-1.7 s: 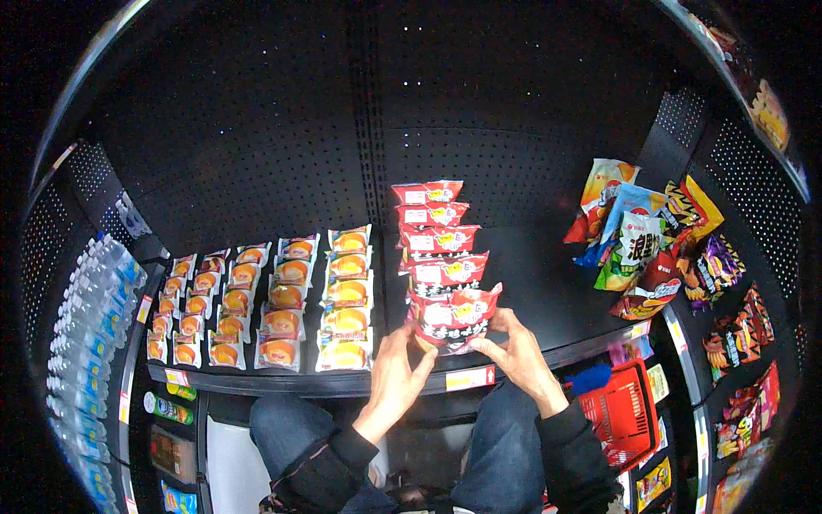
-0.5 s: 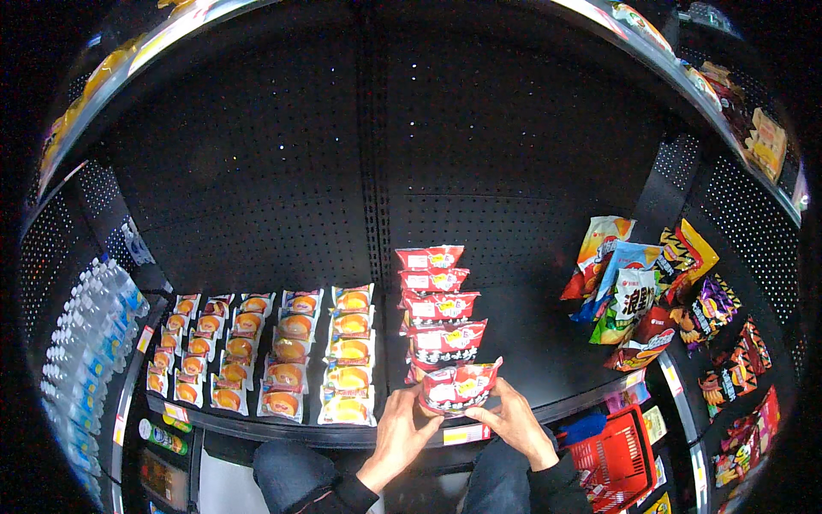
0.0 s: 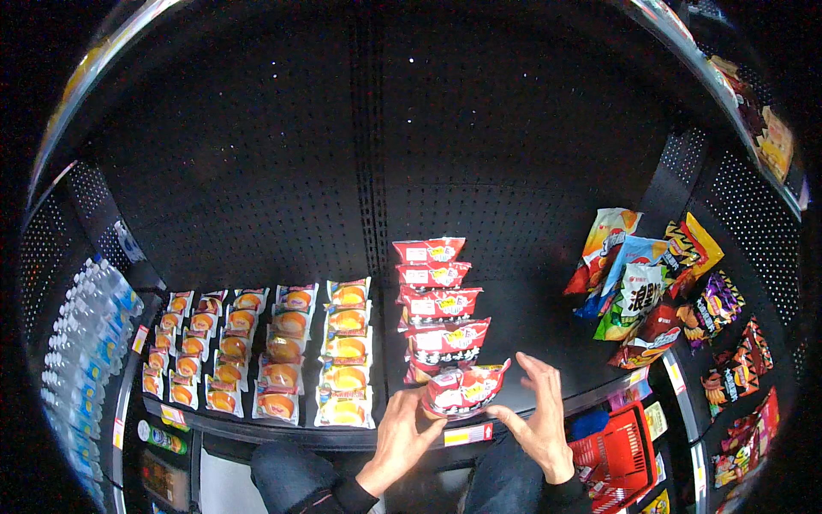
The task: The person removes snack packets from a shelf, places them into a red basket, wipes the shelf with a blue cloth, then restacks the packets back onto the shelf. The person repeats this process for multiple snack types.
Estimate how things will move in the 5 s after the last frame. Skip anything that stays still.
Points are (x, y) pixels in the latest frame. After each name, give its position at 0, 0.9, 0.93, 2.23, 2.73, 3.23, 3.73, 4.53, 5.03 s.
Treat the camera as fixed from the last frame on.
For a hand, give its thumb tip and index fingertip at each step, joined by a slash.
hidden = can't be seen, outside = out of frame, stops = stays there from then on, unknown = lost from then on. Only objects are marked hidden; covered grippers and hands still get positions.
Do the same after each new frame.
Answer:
small red and black snack packet: (462, 392) (490, 395) (493, 395) (521, 264) (521, 262) (539, 258) stops
small red and black snack packet: hidden hidden hidden hidden hidden hidden (569, 484) (618, 448) (594, 359)
left hand: (446, 422)/(424, 393) (456, 423)/(441, 398) (457, 423)/(442, 399) (507, 300)/(485, 277) (508, 299)/(487, 274) (562, 389)/(565, 365) (567, 444)/(567, 436) (568, 442)/(571, 422) (562, 383)/(558, 348)
right hand: (488, 411)/(520, 358) (496, 411)/(518, 365) (495, 415)/(514, 372) (519, 273)/(531, 263) (519, 275)/(533, 261) (580, 337)/(581, 320) (573, 486)/(577, 485) (640, 460)/(639, 461) (626, 342)/(622, 340)

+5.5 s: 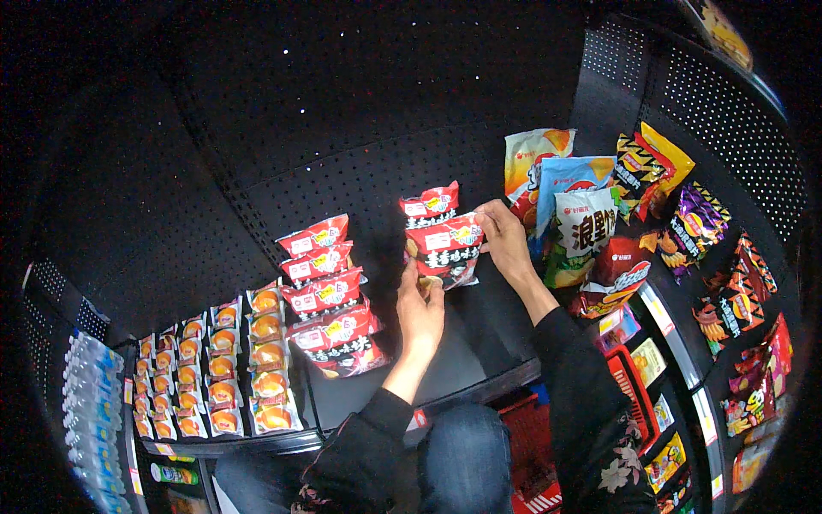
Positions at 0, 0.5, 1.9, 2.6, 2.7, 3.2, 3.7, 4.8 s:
small red and black snack packet: hidden hidden (573, 447) (596, 386) (585, 364) (468, 286) (455, 277) (459, 277)
left hand: (437, 281)/(413, 257) (436, 285)/(404, 259) (507, 417)/(496, 417) (504, 411)/(505, 390) (498, 401)/(498, 372) (450, 331)/(430, 299) (445, 316)/(424, 290) (498, 421)/(498, 417)
right hand: (477, 216)/(476, 216) (482, 221)/(484, 208) (576, 452)/(589, 450) (638, 376)/(638, 374) (630, 346)/(629, 343) (496, 250)/(496, 243) (485, 245)/(495, 216) (544, 479)/(553, 474)

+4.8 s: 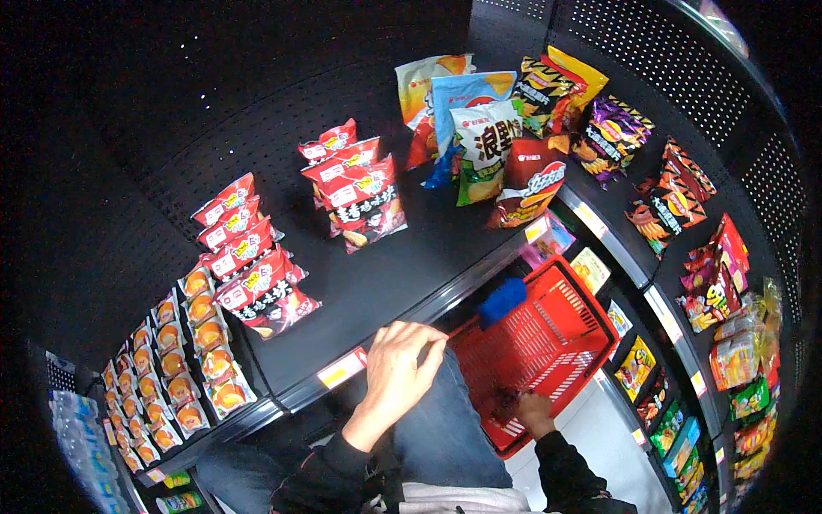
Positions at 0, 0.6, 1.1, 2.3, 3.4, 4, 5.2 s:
small red and black snack packet: (507, 403) (510, 381) (520, 266) (385, 233) stops
red plastic shopping basket: (527, 353) (527, 353) (527, 353) (527, 353) (532, 364) (551, 395) (579, 403)
left hand: (440, 344)/(440, 339) (441, 345)/(437, 343) (437, 329)/(420, 291) (379, 276)/(360, 262) (413, 358)/(403, 344) (402, 370)/(394, 356) (479, 364)/(470, 347)
right hand: (515, 403)/(523, 396) (524, 379)/(534, 362) (568, 255)/(568, 249) (430, 242)/(434, 215) (465, 401)/(465, 398) (536, 456)/(537, 454) (538, 431)/(547, 419)

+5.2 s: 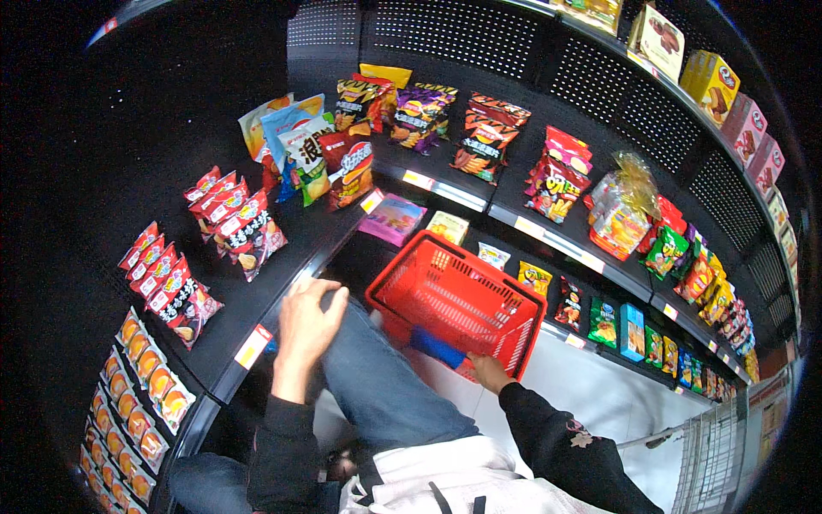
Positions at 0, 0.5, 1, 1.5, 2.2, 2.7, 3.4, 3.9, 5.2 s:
red plastic shopping basket: (456, 306) (456, 297) (460, 296) (465, 293) (451, 294) (454, 289) (454, 289) (441, 281) (441, 281)
left hand: (342, 293)/(334, 288) (378, 281)/(369, 275) (386, 267)/(375, 266) (382, 261)/(369, 263) (364, 276)/(354, 273) (370, 269)/(360, 267) (379, 262)/(367, 261) (382, 273)/(354, 256) (357, 280)/(343, 271)
right hand: (465, 371)/(468, 359) (470, 366)/(473, 358) (474, 368)/(475, 362) (470, 355)/(471, 350) (459, 357)/(457, 354) (450, 365)/(452, 359) (459, 359)/(461, 348) (454, 351)/(456, 338) (366, 138)/(349, 128)

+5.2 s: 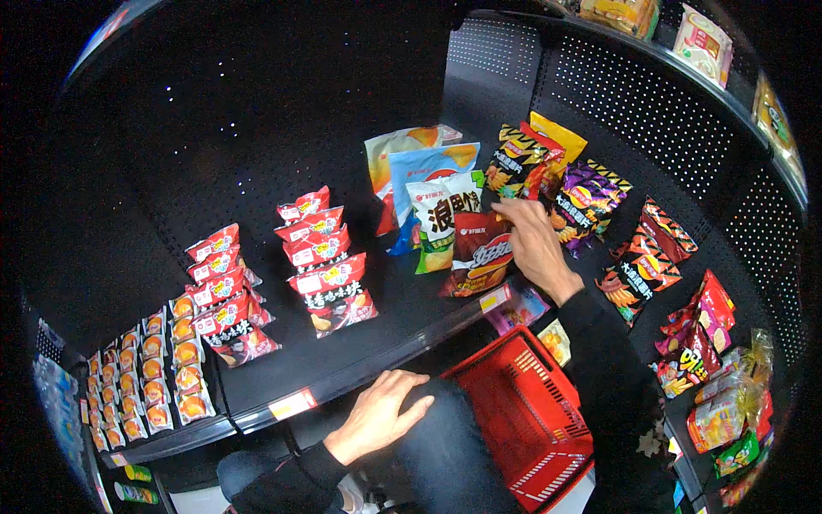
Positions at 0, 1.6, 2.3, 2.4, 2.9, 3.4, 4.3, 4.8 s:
dark red-brown chip bag: (482, 254) (516, 383) (525, 380) stops
white and green chip bag: (444, 220) (444, 220) (444, 220) (444, 220) (451, 228) (509, 257) (501, 402) (496, 397)
left hand: (430, 404)/(423, 381) (435, 414)/(441, 392) (446, 418)/(454, 390) (449, 418)/(456, 389) (445, 413)/(451, 385) (439, 414)/(445, 386) (434, 413)/(439, 388) (441, 409)/(446, 390)
right hand: (516, 229)/(498, 208) (531, 381)/(529, 379) (519, 280)/(516, 263) (499, 240)/(490, 219) (464, 192)/(456, 183) (545, 223)/(548, 218) (512, 394)/(515, 390) (505, 390)/(509, 383)

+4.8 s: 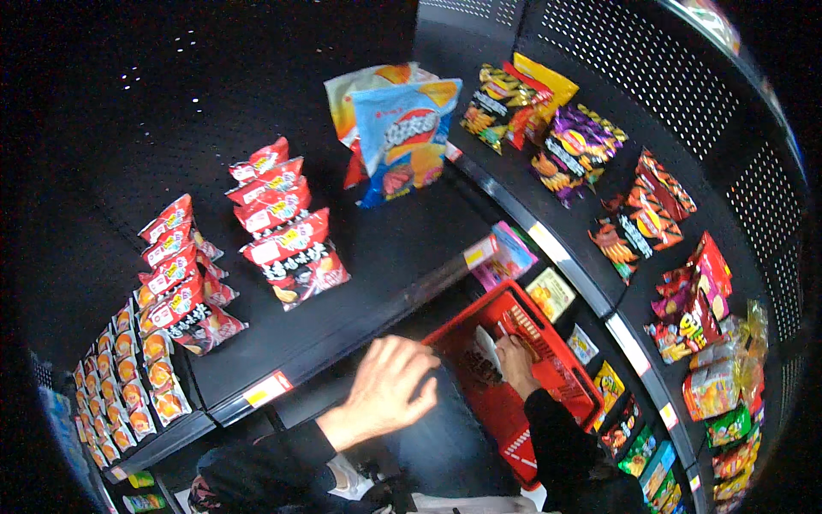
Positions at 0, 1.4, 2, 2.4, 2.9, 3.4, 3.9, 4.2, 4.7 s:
light blue chip bag: (405, 141) (562, 248) (566, 385) (535, 390) (533, 401) stops
orange and cream chip bag: (352, 114) (352, 114) (352, 114) (352, 114) (352, 114) (362, 121) (380, 136) (404, 139) (562, 319)
left hand: (429, 384)/(432, 363) (432, 378)/(435, 355) (424, 376)/(428, 355) (422, 375)/(429, 357) (435, 379)/(440, 356) (432, 375)/(438, 351) (429, 371)/(436, 347) (426, 370)/(428, 348) (407, 369)/(413, 352)
right hand: (494, 349)/(497, 342) (613, 206)/(617, 204) (594, 374)/(596, 369) (556, 382)/(558, 379) (534, 270)/(538, 249) (368, 107)/(355, 70) (393, 95)/(390, 90) (441, 102)/(448, 99) (606, 280)/(614, 280)

